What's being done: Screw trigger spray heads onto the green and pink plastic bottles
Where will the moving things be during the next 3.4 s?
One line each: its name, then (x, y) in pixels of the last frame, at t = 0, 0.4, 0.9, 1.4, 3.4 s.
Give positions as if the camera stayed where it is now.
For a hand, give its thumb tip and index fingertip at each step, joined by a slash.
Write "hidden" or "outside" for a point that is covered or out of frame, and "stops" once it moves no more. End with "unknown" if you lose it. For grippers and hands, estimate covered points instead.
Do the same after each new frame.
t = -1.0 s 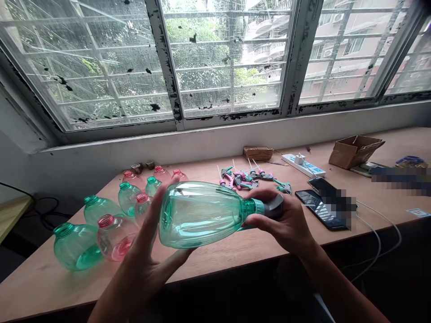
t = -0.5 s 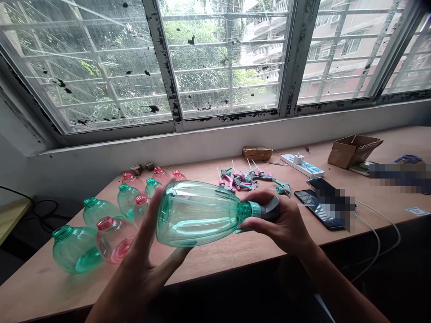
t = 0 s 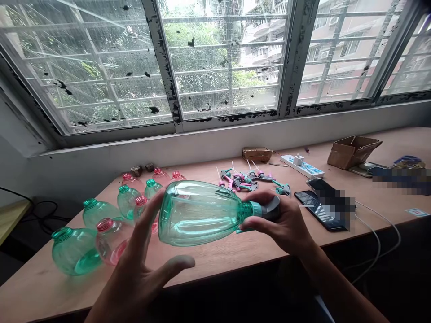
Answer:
green plastic bottle: (200, 214) (202, 214) (203, 211) (202, 210) (197, 237)
teal and grey spray head: (268, 209) (269, 210) (280, 207) (267, 213) (218, 265)
left hand: (187, 245)/(159, 193) (183, 241)/(162, 194) (180, 233)/(165, 192) (178, 234)/(160, 197) (177, 255)/(172, 210)
right hand: (240, 224)/(245, 206) (242, 221)/(244, 208) (245, 217)/(246, 204) (243, 216)/(242, 203) (239, 210)/(235, 216)

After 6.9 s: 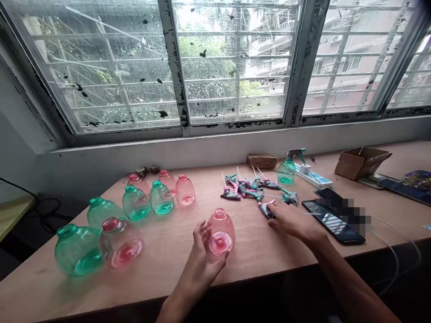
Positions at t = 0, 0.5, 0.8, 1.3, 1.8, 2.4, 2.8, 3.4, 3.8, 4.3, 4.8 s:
pink and grey spray head: (268, 210) (297, 195) (307, 193) (264, 239) (255, 232) (261, 236) stops
left hand: (225, 250)/(207, 221) (218, 242)/(206, 220) (221, 246)/(211, 221) (205, 232)/(204, 218) (192, 225)/(203, 218) (214, 243)/(203, 216) (223, 249)/(207, 218) (222, 250)/(204, 217) (220, 247)/(206, 218) (221, 248)/(205, 217) (219, 244)/(206, 217)
right hand: (273, 222)/(267, 212) (305, 193)/(293, 191) (303, 197)/(298, 190) (273, 257)/(247, 212) (259, 225)/(248, 208) (253, 232)/(247, 232) (250, 242)/(247, 238) (248, 246)/(247, 240) (249, 241)/(248, 240) (249, 239)/(248, 237) (248, 239)/(248, 236)

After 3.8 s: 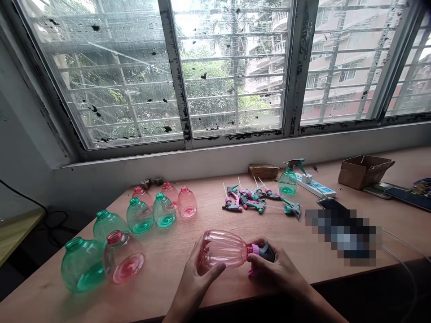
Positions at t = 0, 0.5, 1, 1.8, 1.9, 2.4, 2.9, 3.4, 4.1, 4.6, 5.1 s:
left hand: (221, 261)/(208, 231) (222, 262)/(207, 230) (221, 258)/(208, 229) (220, 260)/(207, 230) (221, 260)/(209, 230) (224, 263)/(208, 229) (222, 262)/(208, 230) (218, 258)/(206, 231) (212, 253)/(206, 235) (212, 251)/(207, 234) (214, 254)/(208, 234)

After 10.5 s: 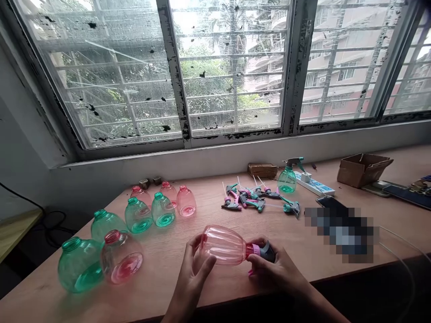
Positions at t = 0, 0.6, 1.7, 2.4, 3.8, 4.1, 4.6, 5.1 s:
left hand: (212, 253)/(205, 235) (214, 254)/(206, 235) (214, 256)/(204, 232) (214, 256)/(203, 234) (217, 259)/(204, 232) (214, 255)/(204, 232) (215, 258)/(196, 229) (213, 254)/(208, 231)

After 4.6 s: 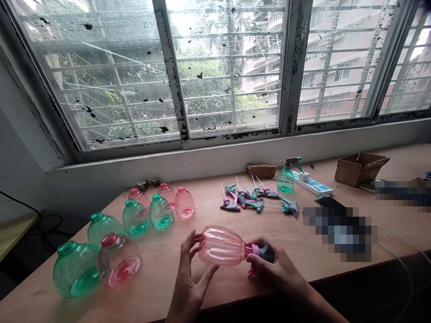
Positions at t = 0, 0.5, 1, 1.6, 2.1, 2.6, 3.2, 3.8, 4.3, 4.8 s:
left hand: (214, 259)/(195, 230) (212, 256)/(207, 232) (211, 256)/(206, 233) (211, 255)/(205, 233) (215, 261)/(204, 233) (214, 261)/(208, 233) (211, 258)/(206, 233) stops

